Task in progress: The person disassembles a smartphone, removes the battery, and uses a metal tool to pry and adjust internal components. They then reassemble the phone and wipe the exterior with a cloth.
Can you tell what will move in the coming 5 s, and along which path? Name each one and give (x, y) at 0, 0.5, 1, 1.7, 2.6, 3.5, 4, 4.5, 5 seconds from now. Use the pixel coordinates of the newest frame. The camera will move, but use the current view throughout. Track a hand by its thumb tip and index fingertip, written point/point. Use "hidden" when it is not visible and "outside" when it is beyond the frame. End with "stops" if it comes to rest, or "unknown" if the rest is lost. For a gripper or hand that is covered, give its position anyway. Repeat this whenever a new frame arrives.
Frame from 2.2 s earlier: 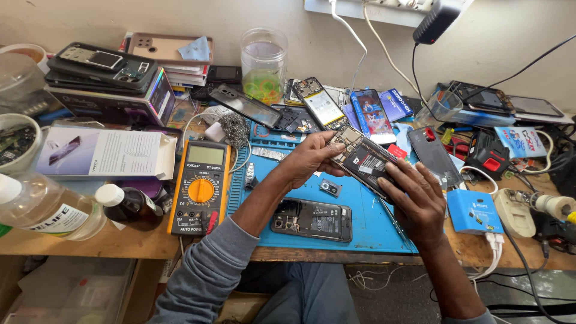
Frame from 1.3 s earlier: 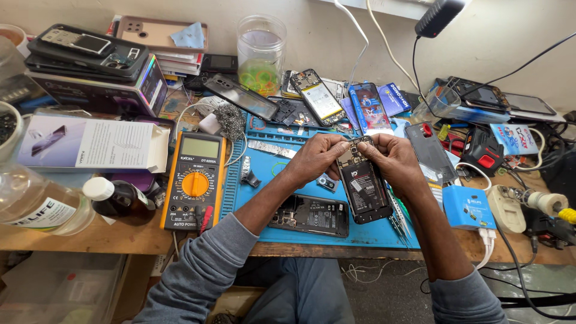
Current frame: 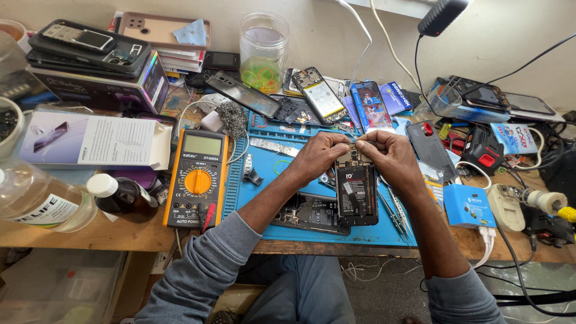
opened smartphone with exposed battery and board: (356, 184) (356, 188) (360, 177) (361, 172) (364, 180) (373, 178) (376, 187) (371, 198) (371, 198)
left hand: (348, 147)/(355, 151) (350, 147)/(355, 154) (352, 147)/(355, 149) (352, 151)/(355, 143) (357, 159)/(360, 152) (359, 172)/(362, 159) (358, 177)/(360, 168) (357, 188)/(361, 180) (358, 188)/(361, 180)
right hand: (359, 145)/(356, 144) (362, 147)/(358, 145) (373, 158)/(367, 152) (369, 173)/(368, 157) (369, 159)/(366, 153) (376, 203)/(371, 171) (386, 182)/(385, 176) (376, 192)/(377, 189) (376, 191)/(376, 189)

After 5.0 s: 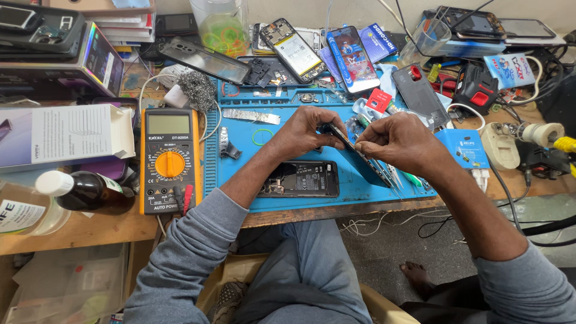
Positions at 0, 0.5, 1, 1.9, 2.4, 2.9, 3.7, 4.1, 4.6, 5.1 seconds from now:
opened smartphone with exposed battery and board: (356, 156) (358, 155) (356, 155) (355, 152) (365, 144) (374, 131) (372, 118) (374, 150) (365, 158) (360, 162)
left hand: (342, 148)/(344, 138) (343, 147)/(345, 137) (343, 147)/(345, 138) (344, 144)/(344, 135) (349, 146)/(355, 129) (344, 135)/(349, 133) (346, 118)/(352, 116) (352, 131)/(354, 133) (349, 122)/(353, 125) (349, 121)/(350, 131)
right hand: (360, 148)/(362, 146) (359, 146)/(360, 147) (359, 147)/(359, 147) (371, 140)/(367, 136) (378, 160)/(376, 144) (385, 149)/(389, 126) (381, 137)/(373, 110) (367, 122)/(368, 116) (363, 120)/(361, 126) (359, 120)/(357, 128)

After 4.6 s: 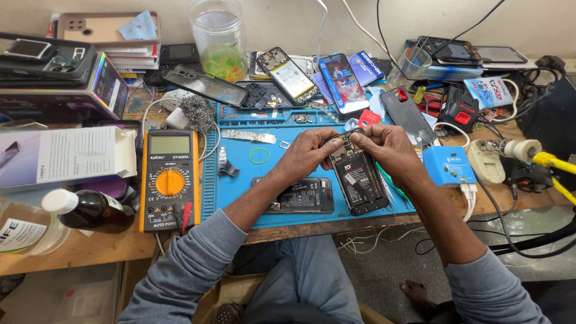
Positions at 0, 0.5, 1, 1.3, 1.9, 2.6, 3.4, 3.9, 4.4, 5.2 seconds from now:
left hand: (341, 140)/(345, 144) (341, 140)/(342, 149) (344, 146)/(345, 144) (344, 146)/(344, 145) (347, 156)/(346, 150) (342, 142)/(341, 144) (338, 149)/(339, 139) (339, 148)/(341, 140) (343, 144)/(344, 148) (345, 151)/(349, 137)
right hand: (354, 139)/(352, 144) (350, 139)/(349, 147) (350, 142)/(346, 142) (348, 158)/(345, 144) (349, 147)/(350, 144) (354, 141)/(354, 144) (359, 147)/(355, 141) (356, 147)/(352, 142) (354, 142)/(348, 146) (344, 112)/(353, 83)

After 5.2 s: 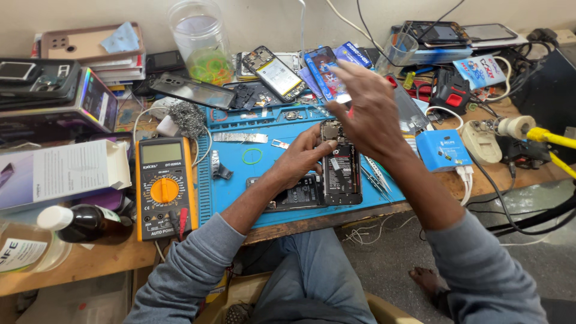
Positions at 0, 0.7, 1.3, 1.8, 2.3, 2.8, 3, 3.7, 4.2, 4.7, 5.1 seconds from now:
opened smartphone with exposed battery and board: (341, 164) (332, 178) (331, 179) (338, 174) (339, 174) (342, 154) (342, 160) (340, 163) (327, 165) (343, 168) (368, 234)
left hand: (335, 144)/(339, 130) (330, 159)/(337, 142) (328, 156)/(334, 138) (338, 155)/(332, 143) (337, 155)/(332, 142) (336, 146)/(335, 117) (333, 137)/(337, 129) (327, 128)/(330, 138) (314, 128)/(310, 137) (323, 136)/(327, 137) (354, 195)/(360, 196)
right hand: (329, 105)/(337, 75) (292, 118)/(305, 83) (290, 117)/(304, 85) (291, 116)/(302, 86) (293, 115)/(303, 91) (351, 111)/(345, 116) (348, 127)/(342, 129) (362, 154)/(370, 115) unknown

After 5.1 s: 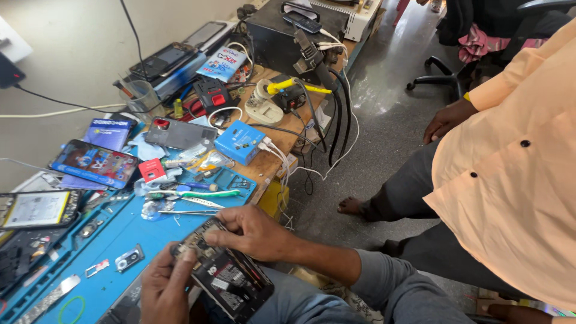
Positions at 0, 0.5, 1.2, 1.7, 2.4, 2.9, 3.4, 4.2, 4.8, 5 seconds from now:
opened smartphone with exposed battery and board: (223, 273) (282, 266) (300, 245) (302, 242) (405, 108) hidden hidden hidden hidden hidden
black smartphone with back cover off: (126, 308) (126, 308) (126, 308) (126, 308) (126, 308) (126, 308) (126, 308) (154, 294) (116, 278) (104, 273)
left hand: (189, 253)/(199, 245) (254, 243)/(262, 248) (274, 213)/(282, 224) (284, 215)/(290, 219) (260, 276)/(261, 256) (228, 316)/(222, 290) outside outside (65, 277)/(114, 256) (47, 285)/(87, 265)
right hand: (211, 238)/(209, 238) (273, 236)/(273, 238) (288, 207)/(287, 216) (293, 209)/(290, 214) (437, 102)/(428, 97) unknown

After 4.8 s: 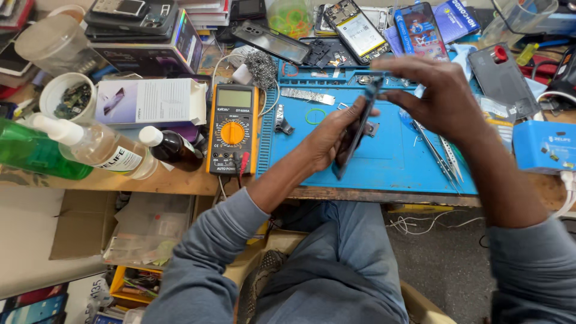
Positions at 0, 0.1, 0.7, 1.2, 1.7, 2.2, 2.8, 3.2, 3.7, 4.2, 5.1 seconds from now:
black smartphone with back cover off: (356, 129) (347, 116) (339, 120) (341, 122) (322, 125) (343, 136) (349, 132) stops
blue plastic pry pick: hidden hidden hidden hidden hidden hidden (461, 107) (400, 167) (398, 162) (394, 159) (395, 156)
left hand: (359, 98)/(375, 116) (345, 91)/(359, 103) (339, 97)/(345, 108) (344, 101)/(346, 110) (316, 103)/(335, 112) (339, 118)/(346, 120) (346, 121)/(344, 120) (354, 127)/(344, 116) (359, 129)/(345, 115) (362, 131)/(346, 116) (365, 128)/(348, 115)
right hand: (386, 97)/(385, 73) (385, 105)/(384, 99) (360, 165)/(360, 148) (361, 165)/(361, 147) (500, 140)/(498, 130) (464, 130)/(446, 116) (466, 102)/(473, 105) (406, 170)/(408, 163) (397, 167)/(405, 154) (393, 163)/(402, 151) (395, 159)/(402, 150)

